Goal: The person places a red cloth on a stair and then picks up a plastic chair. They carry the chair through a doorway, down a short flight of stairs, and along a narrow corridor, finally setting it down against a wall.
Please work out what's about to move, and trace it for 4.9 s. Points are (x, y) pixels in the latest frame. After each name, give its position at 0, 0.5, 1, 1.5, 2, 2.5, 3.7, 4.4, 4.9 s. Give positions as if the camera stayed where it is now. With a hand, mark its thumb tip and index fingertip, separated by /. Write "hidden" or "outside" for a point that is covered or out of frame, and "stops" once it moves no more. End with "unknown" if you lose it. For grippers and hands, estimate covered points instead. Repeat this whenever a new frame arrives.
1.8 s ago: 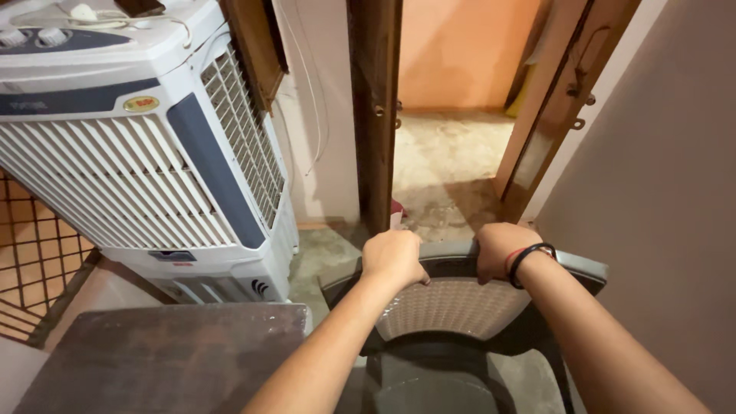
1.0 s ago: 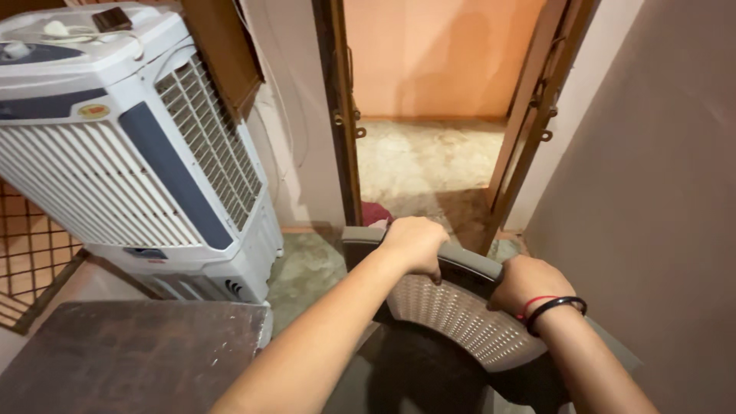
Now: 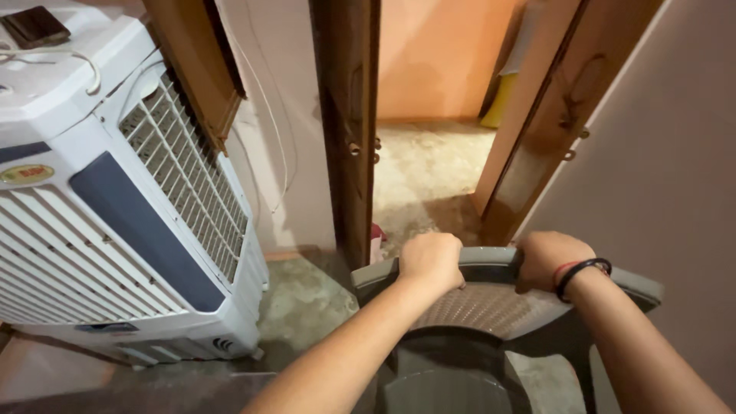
dark plastic armchair: (466, 336) (438, 308) (481, 291) (534, 278) (544, 269) (505, 239) (492, 188) (506, 183) (506, 184)
brown wooden door panel with handle: (558, 115) (558, 115) (558, 115) (558, 115) (558, 115) (558, 115) (558, 115) (573, 81) (592, 90)
left hand: (456, 284)/(451, 265) (422, 253)/(412, 234) (460, 243)/(450, 226) (508, 228)/(502, 208) (520, 215)/(516, 194) (495, 199)/(492, 183) (479, 146)/(478, 136) (533, 120)/(536, 122) (519, 130)/(525, 120)
right hand: (522, 290)/(521, 268) (477, 251)/(477, 231) (512, 240)/(510, 224) (555, 235)/(556, 221) (569, 224)/(573, 212) (543, 207)/(542, 192) (524, 149)/(515, 138) (566, 105)/(566, 110) (577, 111)/(585, 119)

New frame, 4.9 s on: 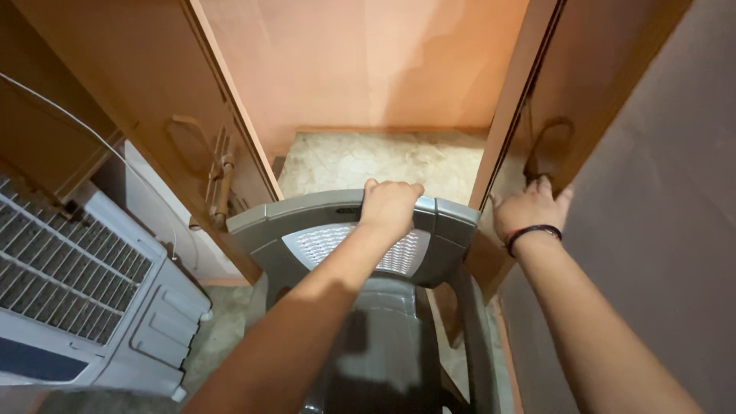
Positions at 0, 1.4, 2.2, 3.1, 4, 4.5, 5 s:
dark plastic armchair: (368, 297) (385, 214) (408, 188) (393, 140) (377, 121) (379, 109) (399, 95)
brown wooden door panel with handle: (558, 144) (589, 162) (589, 162) (589, 162) (589, 162) (589, 162) hidden
left hand: (402, 218)/(414, 203) (432, 134)/(436, 140) (398, 140)/(403, 124) (383, 102)/(385, 93) (374, 82)/(375, 82) (363, 74)/(363, 73) (386, 63)/(385, 64)
right hand: (493, 195)/(516, 200) (472, 159)/(481, 135) (460, 147)/(457, 134) (436, 105)/(432, 98) (415, 90)/(415, 84) (402, 71)/(399, 68) (417, 61)/(412, 58)

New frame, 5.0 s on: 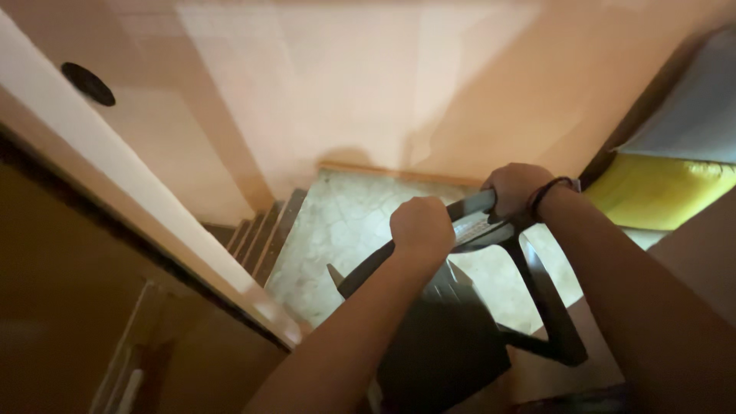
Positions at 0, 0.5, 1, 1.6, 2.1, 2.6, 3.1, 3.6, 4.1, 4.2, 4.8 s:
dark plastic armchair: (454, 282) (459, 248) (448, 198) (410, 164) (433, 143) (465, 126) (468, 110) (466, 91) (475, 82) (479, 81) (506, 82)
left hand: (438, 223)/(437, 222) (459, 175)/(459, 172) (455, 147)/(462, 141) (414, 117)/(420, 115) (433, 97)/(439, 97) (463, 82)/(471, 79) (485, 67)/(491, 68) (486, 56)/(496, 58) (493, 48)/(504, 51) (498, 48)/(513, 49) (527, 52)/(543, 45)
right hand: (497, 219)/(488, 205) (507, 197)/(514, 181) (496, 179)/(518, 172) (434, 136)/(450, 134) (468, 117)/(474, 116) (493, 99)/(497, 89) (505, 92)/(516, 90) (502, 79)/(507, 84) (511, 62)/(511, 66) (518, 60)/(519, 66) (542, 64)/(550, 67)

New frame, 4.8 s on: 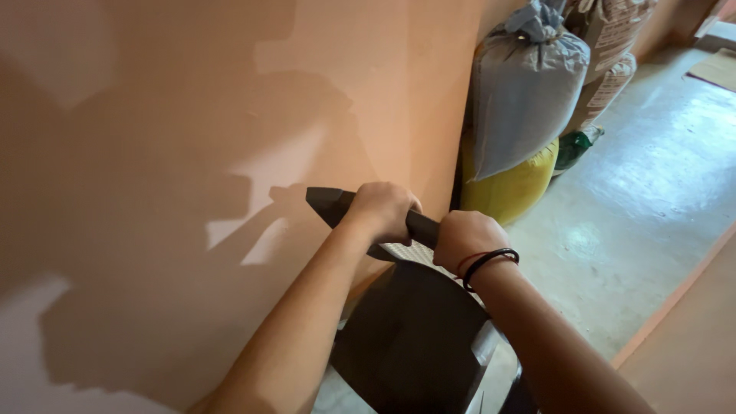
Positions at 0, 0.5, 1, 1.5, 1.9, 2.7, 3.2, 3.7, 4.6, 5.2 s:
dark plastic armchair: (416, 305) (418, 282) (401, 268) (407, 275) (437, 261) (491, 220) (516, 219) (520, 210) (525, 215) (530, 182)
left hand: (404, 242)/(415, 219) (421, 226)/(433, 210) (425, 209)/(431, 207) (448, 223)/(453, 225) (469, 207)/(479, 207) (502, 165)/(515, 164) (535, 161)/(535, 158) (549, 169)/(551, 167) (591, 176)/(595, 180) (570, 145)/(588, 140)
right hand: (444, 254)/(452, 247) (455, 250)/(474, 233) (455, 245)/(476, 237) (470, 268)/(496, 269) (493, 244)/(516, 248) (543, 194)/(553, 191) (572, 190)/(582, 181) (590, 197)/(592, 194) (606, 221)/(625, 217) (590, 175)/(611, 179)

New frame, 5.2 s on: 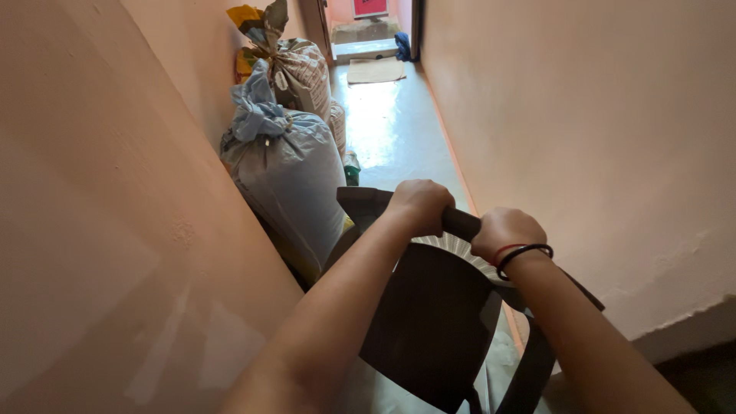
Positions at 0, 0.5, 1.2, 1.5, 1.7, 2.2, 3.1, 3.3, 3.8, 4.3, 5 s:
dark plastic armchair: (439, 287) (409, 270) (435, 224) (455, 206) (460, 202) (463, 186) (424, 151) (419, 142) (426, 133) (446, 112) (454, 103)
left hand: (437, 232)/(445, 217) (404, 215)/(412, 201) (416, 170)/(422, 165) (437, 156)/(439, 147) (440, 154)/(440, 141) (450, 138)/(452, 123) (419, 104)/(423, 102) (411, 106)/(414, 104) (420, 91)/(422, 90) (429, 79)/(431, 76) (442, 68)/(443, 58)
right hand: (480, 249)/(491, 239) (445, 226)/(452, 216) (460, 177)/(456, 164) (474, 159)/(472, 149) (474, 151)/(473, 145) (485, 138)/(488, 130) (454, 113)/(456, 106) (445, 104)/(444, 97) (450, 87)/(447, 84) (460, 80)/(456, 74) (470, 62)/(468, 59)

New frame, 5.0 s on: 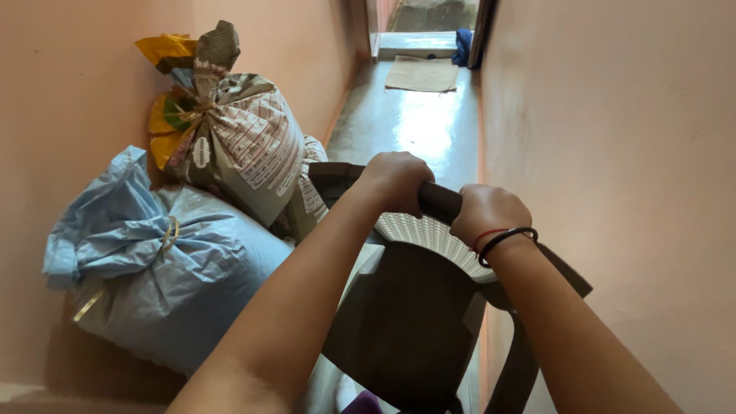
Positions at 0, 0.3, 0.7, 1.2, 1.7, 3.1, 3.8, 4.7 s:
dark plastic armchair: (416, 287) (399, 264) (377, 230) (373, 195) (392, 180) (417, 146) (394, 112) (413, 94)
left hand: (415, 215)/(423, 194) (404, 199)/(414, 178) (385, 164)/(391, 160) (372, 135)/(376, 131) (390, 120)/(393, 118) (423, 99)/(429, 82) (391, 63)/(394, 61) (405, 54)/(400, 48)
right hand: (462, 223)/(464, 210) (443, 210)/(453, 199) (426, 183)/(434, 167) (409, 140)/(408, 124) (426, 126)/(423, 111) (450, 102)/(459, 94) (423, 68)/(422, 58) (429, 53)/(425, 43)

